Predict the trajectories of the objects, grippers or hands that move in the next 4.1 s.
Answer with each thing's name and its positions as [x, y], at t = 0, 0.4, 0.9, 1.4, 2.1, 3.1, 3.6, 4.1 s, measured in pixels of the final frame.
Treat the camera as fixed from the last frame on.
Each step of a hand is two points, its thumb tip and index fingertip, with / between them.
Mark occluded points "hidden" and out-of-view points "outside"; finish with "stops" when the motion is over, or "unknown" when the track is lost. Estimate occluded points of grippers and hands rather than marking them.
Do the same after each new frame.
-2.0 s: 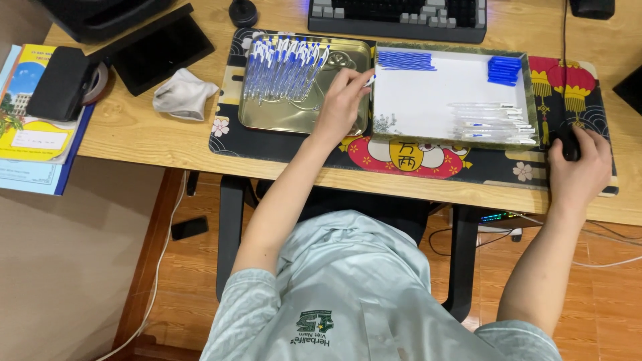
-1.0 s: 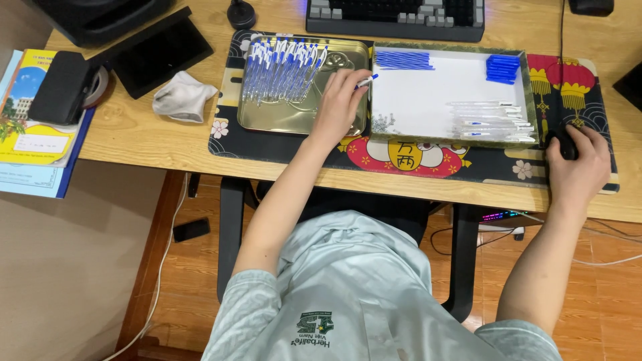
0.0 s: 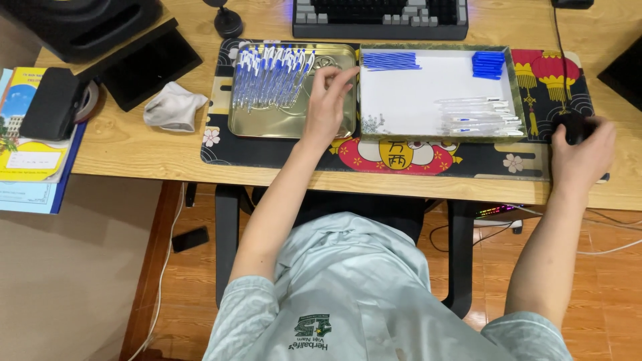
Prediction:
blue and white ballpoint pen: [349, 80] [293, 51] [270, 45] [272, 46] hidden hidden hidden hidden
black wired computer mouse: [572, 127] [573, 128] [574, 130] [572, 130] [572, 131] [577, 144] stops
clear pen barrel with white clip: hidden hidden hidden hidden hidden hidden [453, 87] [392, 66]
left hand: [347, 89]/[358, 70] [301, 48]/[298, 36] [283, 59]/[275, 57] [286, 60]/[281, 54] [316, 57]/[310, 60] [373, 87]/[368, 89] [377, 88]/[375, 90] [372, 80]/[374, 74]
right hand: [563, 127]/[586, 124] [563, 128]/[591, 117] [565, 129]/[590, 118] [563, 129]/[589, 119] [563, 129]/[589, 119] [457, 105]/[454, 101] [453, 82]/[450, 82] [409, 61]/[415, 53]

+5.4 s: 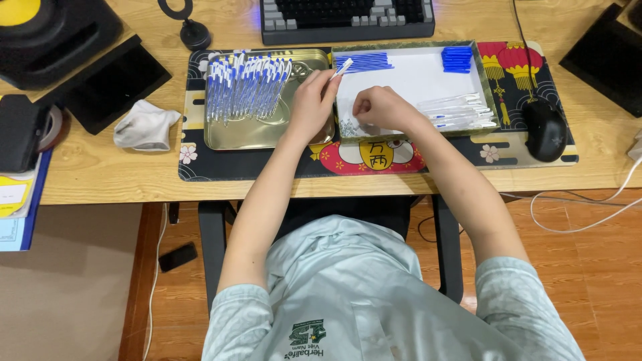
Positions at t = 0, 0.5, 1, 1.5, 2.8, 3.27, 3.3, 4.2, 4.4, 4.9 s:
clear pen barrel with white clip: [337, 74] [337, 76] [343, 91] [340, 84] stops
tiny metal spring: hidden [356, 97] [358, 86] [361, 74] [359, 76] hidden hidden hidden hidden hidden
left hand: [340, 78]/[341, 73] [339, 81]/[342, 79] [350, 99]/[349, 94] [344, 89]/[345, 78] [347, 90]/[347, 79] [347, 91]/[348, 78] [347, 90]/[348, 78] [347, 90]/[346, 76] [347, 91]/[346, 77] [342, 88]/[342, 78]
right hand: [359, 119]/[355, 116] [357, 100]/[354, 93] [359, 88]/[357, 77] [364, 73]/[361, 71] [360, 78]/[359, 76] [420, 97]/[423, 96] [427, 97]/[429, 98] [448, 89]/[445, 97] [444, 97]/[445, 101] [415, 71]/[416, 74]

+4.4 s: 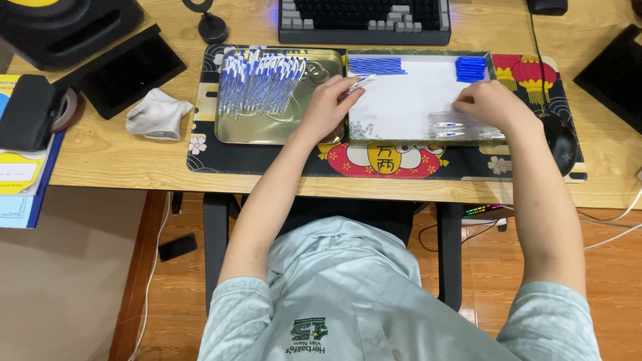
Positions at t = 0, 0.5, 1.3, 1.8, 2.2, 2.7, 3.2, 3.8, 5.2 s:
clear pen barrel with white clip: [353, 86] [350, 85] [350, 96] [350, 93] [336, 78] [339, 82] stops
thin blue ink refill: hidden hidden [374, 73] [381, 73] [369, 76] [377, 74] [395, 54] [392, 55] hidden
left hand: [361, 92]/[360, 79] [356, 89]/[356, 80] [358, 98]/[360, 89] [356, 96]/[358, 90] [345, 80]/[335, 48] [349, 83]/[349, 75] [353, 84]/[346, 80] stops
right hand: [456, 105]/[457, 110] [429, 78]/[429, 81] [402, 69]/[407, 72] [409, 74]/[407, 77] [389, 81]/[386, 83] [387, 60]/[379, 61] [407, 46]/[397, 50] [402, 48]/[392, 52] [468, 85]/[469, 88]

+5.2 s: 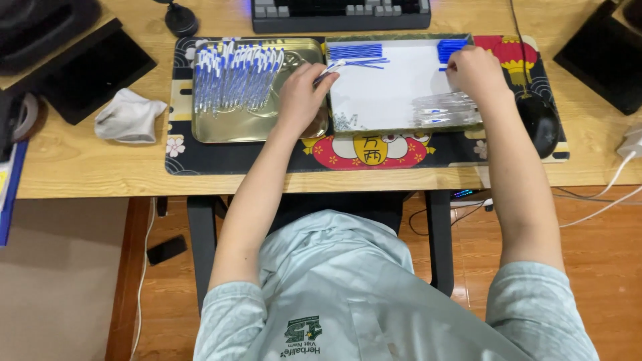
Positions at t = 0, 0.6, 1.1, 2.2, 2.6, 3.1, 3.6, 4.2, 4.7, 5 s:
black wired computer mouse: [540, 125] [540, 125] [540, 125] [540, 125] [540, 125] [540, 125] [535, 102] [532, 109] stops
clear pen barrel with white clip: [325, 71] [323, 69] [327, 69] [335, 73] [334, 77] [338, 72] [331, 71] [319, 58] [322, 61] [316, 58]
small blue pen plunger: [444, 69] [408, 62] [378, 57] [364, 62] [357, 67] hidden hidden hidden hidden hidden
left hand: [336, 74]/[330, 71] [333, 75]/[325, 63] [327, 77]/[329, 66] [331, 80]/[334, 72] [333, 80]/[333, 76] [338, 80]/[338, 69] [330, 77]/[330, 67] [323, 62]/[324, 48] [327, 70]/[323, 34] [316, 72]/[326, 37]
right hand: [453, 69]/[453, 72] [413, 70]/[413, 66] [377, 58]/[373, 54] [367, 63]/[366, 58] [357, 71]/[352, 61] [382, 82]/[379, 46] [522, 95]/[537, 84] [527, 104]/[544, 94] [527, 103]/[541, 96] [516, 110]/[541, 91]

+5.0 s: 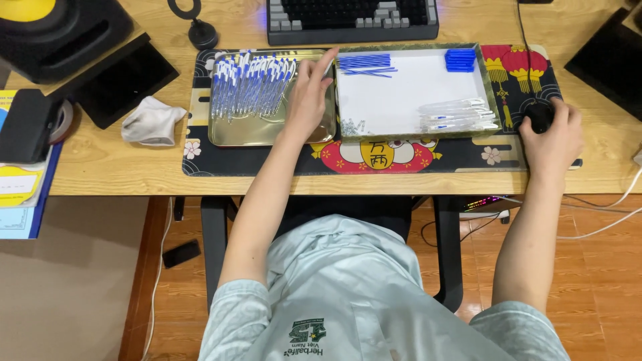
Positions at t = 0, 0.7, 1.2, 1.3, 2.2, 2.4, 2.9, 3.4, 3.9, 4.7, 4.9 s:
clear pen barrel with white clip: [326, 70] [326, 71] [322, 70] [320, 71] [290, 72] hidden hidden hidden hidden hidden hidden
left hand: [326, 83]/[335, 51] [327, 77]/[327, 64] [327, 74]/[321, 67] [324, 76]/[317, 71] [298, 83]/[296, 83] [301, 86]/[299, 78] [296, 84]/[299, 69] [316, 89]/[317, 82] [320, 91]/[322, 84] [328, 97]/[330, 93] [329, 97]/[331, 94]
right hand: [527, 120]/[553, 101] [526, 119]/[537, 106] [526, 120]/[547, 98] [531, 118]/[553, 101] [530, 118]/[553, 105] [531, 118]/[554, 105] [532, 118]/[553, 108] [524, 118]/[546, 103] [525, 118]/[545, 103] [446, 108]/[444, 107] [445, 111]/[443, 106]

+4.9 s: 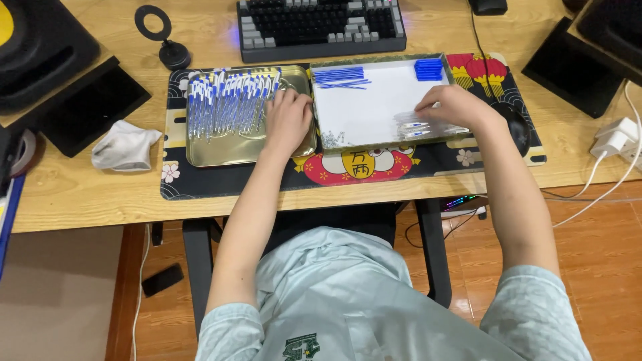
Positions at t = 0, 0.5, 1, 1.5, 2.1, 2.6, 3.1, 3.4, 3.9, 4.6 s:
clear pen barrel with white clip: [426, 112] [346, 88] [310, 64] [291, 58] [319, 81] [327, 111] [328, 110] [323, 98] [318, 103] [319, 103]
left hand: [307, 109]/[309, 106] [319, 101]/[321, 91] [300, 92]/[302, 79] [299, 88]/[282, 58] [313, 102]/[315, 88] [330, 118]/[328, 114] [332, 116]/[334, 110] [321, 105]/[323, 99] [319, 107]/[319, 100] [324, 109]/[324, 97]
right hand: [419, 117]/[417, 112] [378, 91]/[372, 88] [345, 105]/[341, 96] [340, 133]/[338, 136] [346, 142]/[347, 136] [346, 131]/[347, 126] [338, 111]/[333, 103] [354, 86]/[349, 83] [349, 89]/[347, 85] [345, 93]/[343, 91]

